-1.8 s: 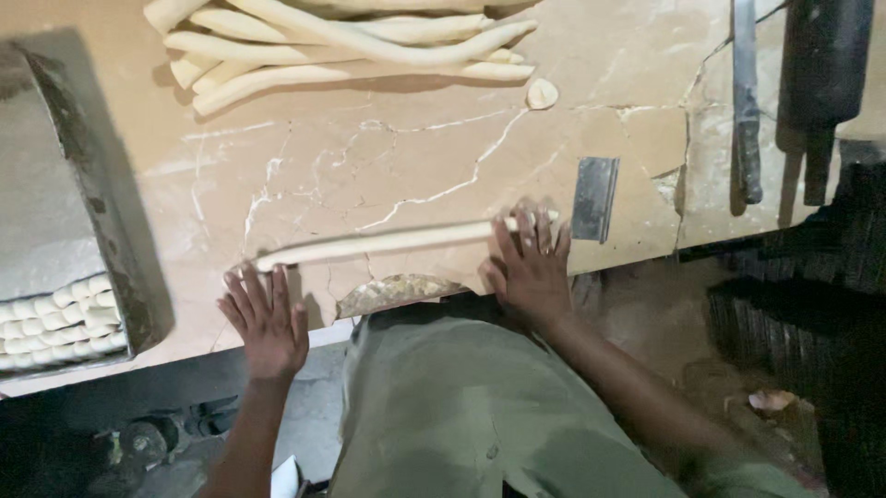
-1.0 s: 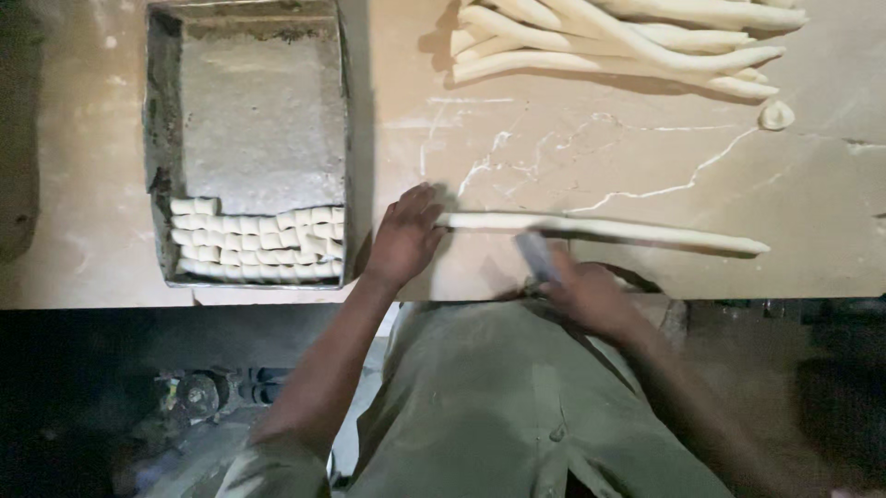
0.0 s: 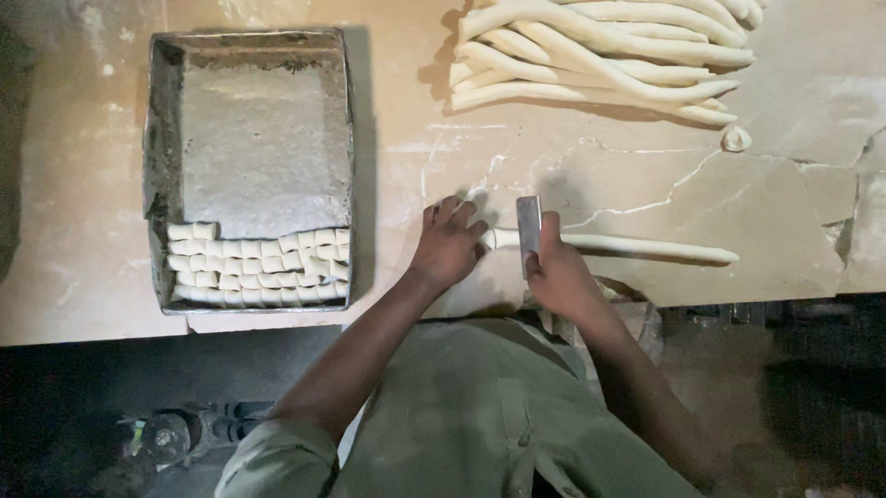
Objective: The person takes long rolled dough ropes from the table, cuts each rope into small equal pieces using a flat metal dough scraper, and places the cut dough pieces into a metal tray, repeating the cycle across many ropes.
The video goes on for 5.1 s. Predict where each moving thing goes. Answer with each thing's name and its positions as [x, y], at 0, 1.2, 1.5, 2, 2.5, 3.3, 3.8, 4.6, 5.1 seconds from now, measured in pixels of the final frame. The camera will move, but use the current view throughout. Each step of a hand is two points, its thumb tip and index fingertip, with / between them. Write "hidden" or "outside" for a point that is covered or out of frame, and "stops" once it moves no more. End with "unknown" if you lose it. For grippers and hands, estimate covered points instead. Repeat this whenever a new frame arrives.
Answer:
metal dough scraper: [529, 232] [626, 244] [658, 251] [691, 258] [717, 262] [759, 228] [738, 215] [709, 198] [748, 225]
long dough rope: [584, 243] [587, 244] [582, 243] [571, 240] [585, 241] [551, 238] stops
small round dough lump: [737, 140] [737, 140] [737, 140] [737, 140] [737, 140] [737, 140] [729, 165] [719, 200] [717, 190]
left hand: [484, 253]/[487, 228] [577, 259]/[579, 232] [596, 261]/[601, 232] [635, 266]/[640, 240] [671, 270]/[674, 243] [728, 232]/[731, 223] [732, 195]/[743, 173] [729, 205]/[725, 193] [705, 202]/[720, 184]
right hand: [525, 260]/[536, 226] [620, 270]/[632, 241] [643, 272]/[658, 244] [676, 277]/[695, 251] [707, 283]/[727, 260] [731, 249]/[735, 241] [753, 214]/[757, 200] [712, 206]/[735, 193] [769, 226]/[802, 209]

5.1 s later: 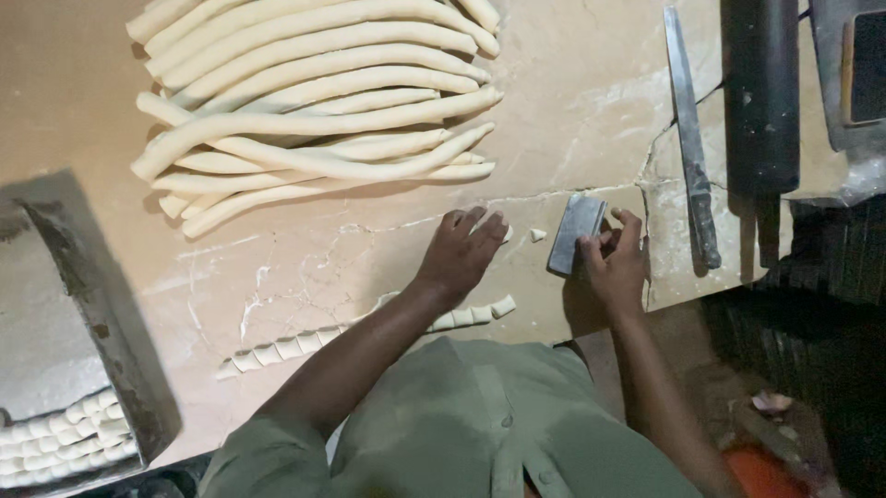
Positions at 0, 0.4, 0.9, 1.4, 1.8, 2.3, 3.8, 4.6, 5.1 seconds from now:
long dough rope: [332, 336] [332, 336] [332, 336] [344, 332] [350, 322] [174, 333] [428, 298] [66, 389] [66, 389]
left hand: [493, 250]/[504, 227] [502, 245]/[502, 214] [190, 353]/[160, 336] [165, 409]/[155, 395] [317, 349]/[298, 314] [156, 360]/[142, 335] [421, 316]/[416, 285] [96, 368]/[72, 323] [242, 126]/[237, 89]
right hand: [586, 239]/[615, 215] [573, 216]/[590, 187] [456, 285]/[458, 273] [362, 340]/[365, 324] [364, 336]/[358, 300] [199, 357]/[190, 332] [438, 316]/[425, 294] [253, 307]/[252, 289] [335, 134]/[336, 85]

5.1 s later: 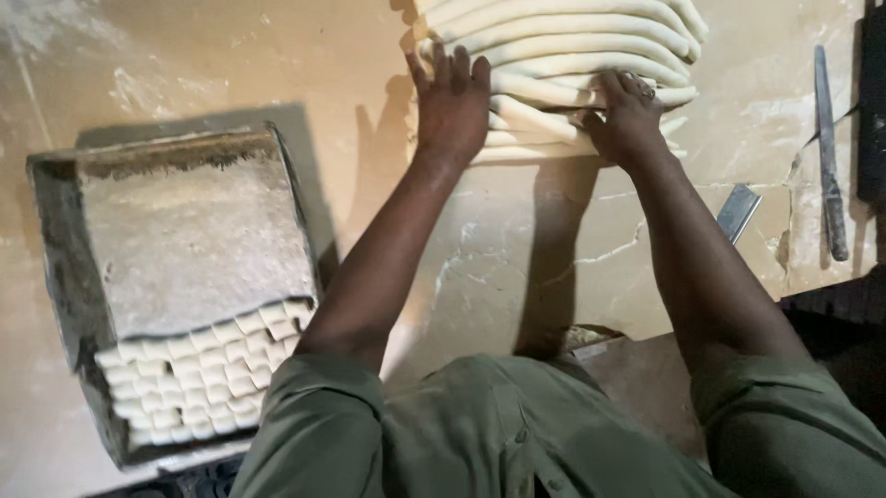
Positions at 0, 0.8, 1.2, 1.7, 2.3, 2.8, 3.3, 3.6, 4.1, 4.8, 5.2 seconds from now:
metal dough scraper: [738, 212] [749, 177] [753, 194] stops
long dough rope: [547, 91] [519, 121] [608, 193] [568, 279] [558, 246] [543, 271] [563, 310] [560, 253] [570, 306] [569, 277] [569, 281]
left hand: [477, 89]/[481, 56] [560, 105]/[552, 70] [609, 233]/[619, 183] [559, 343]/[554, 298] [542, 232]/[539, 187] [525, 276]/[517, 236] [498, 371]/[492, 329] [449, 254]/[431, 216] [458, 368]/[442, 330] [428, 337]/[397, 306] [533, 301]/[519, 265]
right hand: [571, 108]/[591, 64] [709, 198]/[732, 167] [655, 162]/[650, 124] [624, 304]/[639, 273] [624, 196]/[651, 153] [546, 260]/[560, 217] [621, 327]/[630, 290] [632, 213]/[660, 173] [664, 316]/[673, 283] [660, 288]/[666, 247] [623, 273]/[644, 230]

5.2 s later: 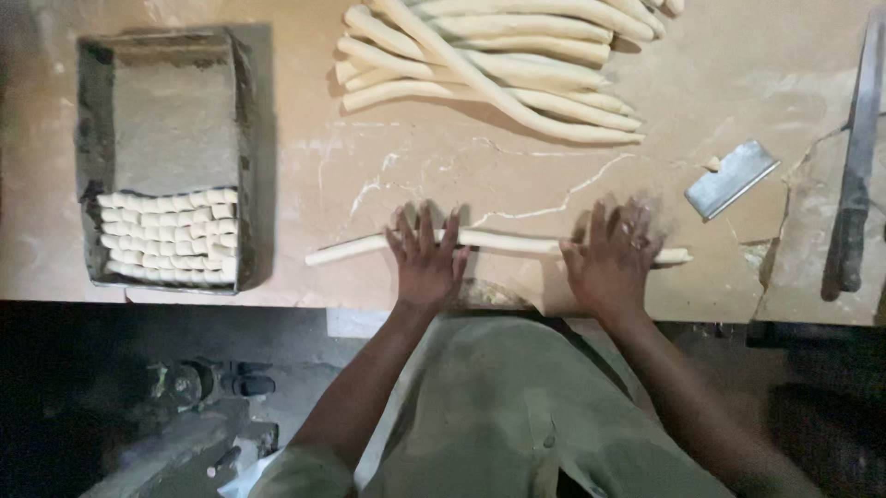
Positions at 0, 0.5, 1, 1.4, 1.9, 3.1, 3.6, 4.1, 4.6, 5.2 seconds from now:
metal dough scraper: [731, 180] [731, 180] [731, 180] [731, 180] [751, 152] [324, 242] [355, 237] [400, 245] [449, 251] [482, 254]
long dough rope: [501, 241] [494, 244] [504, 193] [486, 246] [492, 253] [484, 253] [479, 252] [492, 251] [504, 251] [480, 249]
left hand: [465, 255]/[453, 214] [433, 272]/[439, 232] [376, 154]/[358, 114] [345, 266]/[325, 230] [424, 270]/[427, 238] [328, 250]/[329, 229] [344, 251]/[349, 229] [382, 255]/[386, 228] [420, 262]/[425, 229] [464, 267]/[470, 231]
right hand: [565, 247]/[600, 206] [527, 267]/[552, 229] [603, 155]/[640, 107] [619, 281]/[647, 240] [720, 161]/[754, 173] [348, 272]/[355, 237] [374, 261]/[382, 231] [410, 265]/[422, 235] [453, 272]/[465, 241] [495, 279]/[508, 249]

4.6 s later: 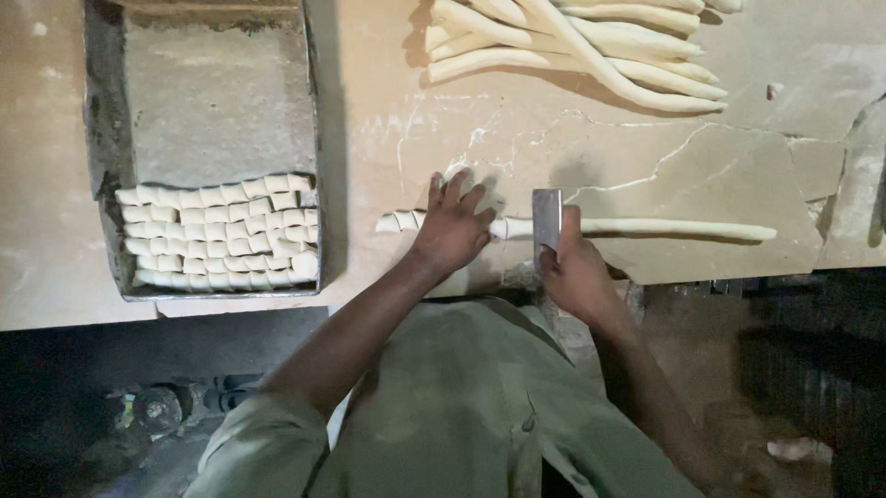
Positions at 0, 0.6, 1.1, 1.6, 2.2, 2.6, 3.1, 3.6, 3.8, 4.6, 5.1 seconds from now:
metal dough scraper: [547, 227] [577, 228] [614, 229] [651, 231] [722, 245] [718, 236] [760, 239] [764, 215] [780, 220] stops
long dough rope: [584, 225] [557, 226] [572, 226] [553, 227] [572, 227] [566, 228] [567, 226] [584, 227] [572, 223] stops
left hand: [494, 243]/[497, 209] [542, 245]/[546, 207] [581, 245]/[584, 210] [610, 246]/[617, 214] [663, 253]/[670, 216] [676, 248]/[678, 218] [702, 247]/[707, 221] [748, 248]/[752, 229] [761, 223]/[751, 213] [605, 170]/[608, 151] [413, 205]/[405, 181]
right hand: [538, 250]/[550, 217] [581, 254]/[593, 222] [619, 253]/[635, 222] [655, 255]/[671, 225] [706, 267]/[734, 244] [709, 257]/[729, 233] [733, 260]/[761, 232] [771, 230]/[782, 237] [774, 215]/[775, 201] [757, 125]/[763, 90] [710, 132]/[752, 81]

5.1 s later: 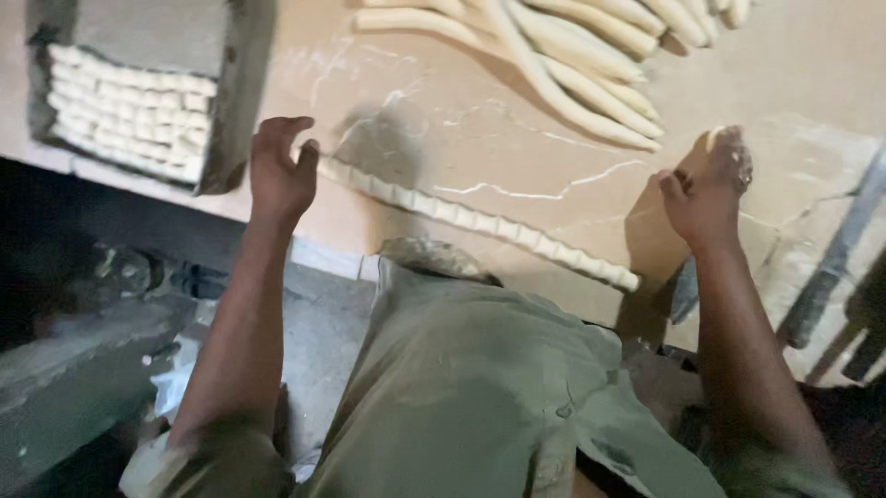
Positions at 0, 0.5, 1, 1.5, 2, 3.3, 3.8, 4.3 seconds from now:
long dough rope: [464, 217] [429, 204] [151, 55] [142, 61] [557, 252] [151, 48] stops
long dough rope: [544, 83] [544, 83] [544, 83] [544, 83] [544, 83] [544, 83] [544, 83] [504, 33]
left hand: [318, 147]/[314, 121] [373, 193]/[378, 154] [180, 87]/[179, 48] [155, 87]/[156, 51] [462, 261]/[484, 218] [167, 68]/[165, 28] [233, 102]/[237, 61] [396, 126]/[415, 61]
right hand: [659, 174]/[721, 133] [408, 220]/[420, 183] [217, 97]/[213, 64] [197, 100]/[206, 63] [477, 268]/[495, 247] [458, 150]/[474, 114] [246, 129]/[239, 111] [459, 34]/outside

